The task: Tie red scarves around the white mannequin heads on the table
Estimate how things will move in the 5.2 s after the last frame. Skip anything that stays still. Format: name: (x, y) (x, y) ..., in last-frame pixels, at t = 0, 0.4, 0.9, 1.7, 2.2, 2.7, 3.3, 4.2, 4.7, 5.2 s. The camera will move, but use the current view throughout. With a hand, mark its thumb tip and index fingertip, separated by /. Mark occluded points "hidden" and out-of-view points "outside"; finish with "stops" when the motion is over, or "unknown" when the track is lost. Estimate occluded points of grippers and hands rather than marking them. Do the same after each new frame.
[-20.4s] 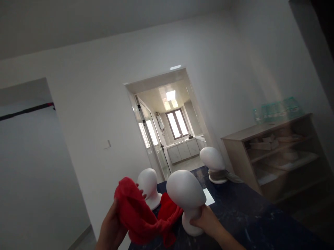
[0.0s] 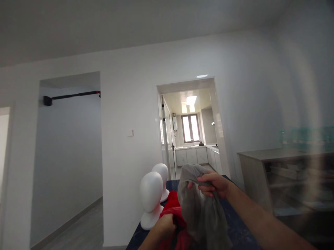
grey scarf: (201, 205) (211, 205) (231, 179) (215, 244) (220, 246) (213, 242) outside (215, 234) (214, 231) (217, 245)
left hand: (180, 226)/(180, 220) (211, 244)/(211, 222) (191, 210)/(195, 203) (190, 208)/(190, 215) (188, 233)/(190, 229) (186, 215)/(187, 211) (191, 217)/(193, 213) (190, 214)/(190, 212) (197, 213)/(192, 218) (197, 207)/(195, 210)
right hand: (198, 180)/(195, 182) (212, 181)/(210, 183) (240, 170)/(242, 171) (221, 248)/(210, 224) (201, 228)/(200, 227) (205, 229)/(206, 223) (208, 237)/(209, 236) (216, 204)/(220, 214) (221, 192)/(224, 202) unknown

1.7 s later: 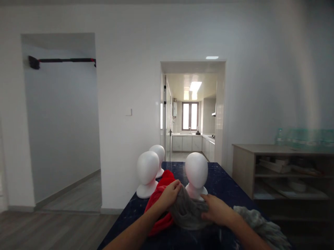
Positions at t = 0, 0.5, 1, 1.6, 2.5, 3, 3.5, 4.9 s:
grey scarf: (201, 214) (205, 216) (200, 212) (205, 222) (202, 207) (201, 204) (203, 214) (201, 214)
left hand: (182, 185)/(182, 190) (178, 204)/(180, 201) (178, 190)/(179, 187) (183, 192)/(184, 189) (181, 190)/(182, 188) (188, 189)/(183, 192) (189, 185)/(187, 187) (183, 199)/(186, 200)
right hand: (205, 217)/(198, 199) (190, 202)/(189, 200) (194, 202)/(195, 198) (196, 208)/(196, 207) (207, 184)/(209, 192) (213, 175)/(214, 183) unknown

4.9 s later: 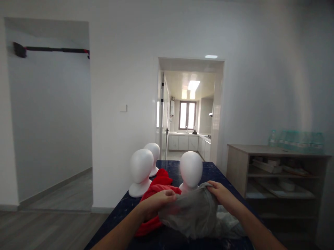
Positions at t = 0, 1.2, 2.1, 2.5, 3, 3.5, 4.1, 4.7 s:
grey scarf: (194, 214) (193, 221) (187, 218) (186, 217) (188, 226) (183, 220) (184, 216) (180, 210)
left hand: (176, 199)/(179, 200) (176, 206)/(186, 191) (168, 206)/(179, 188) (172, 201)/(181, 192) (169, 200)/(173, 202) (165, 178)/(169, 178) (158, 170)/(158, 170) (181, 182)/(177, 182)
right hand: (205, 187)/(204, 190) (189, 211)/(187, 205) (193, 183)/(189, 182) (187, 184)/(182, 178) (186, 196)/(183, 194) (187, 223)/(182, 218) (204, 204)/(202, 207) (184, 201)/(181, 203)

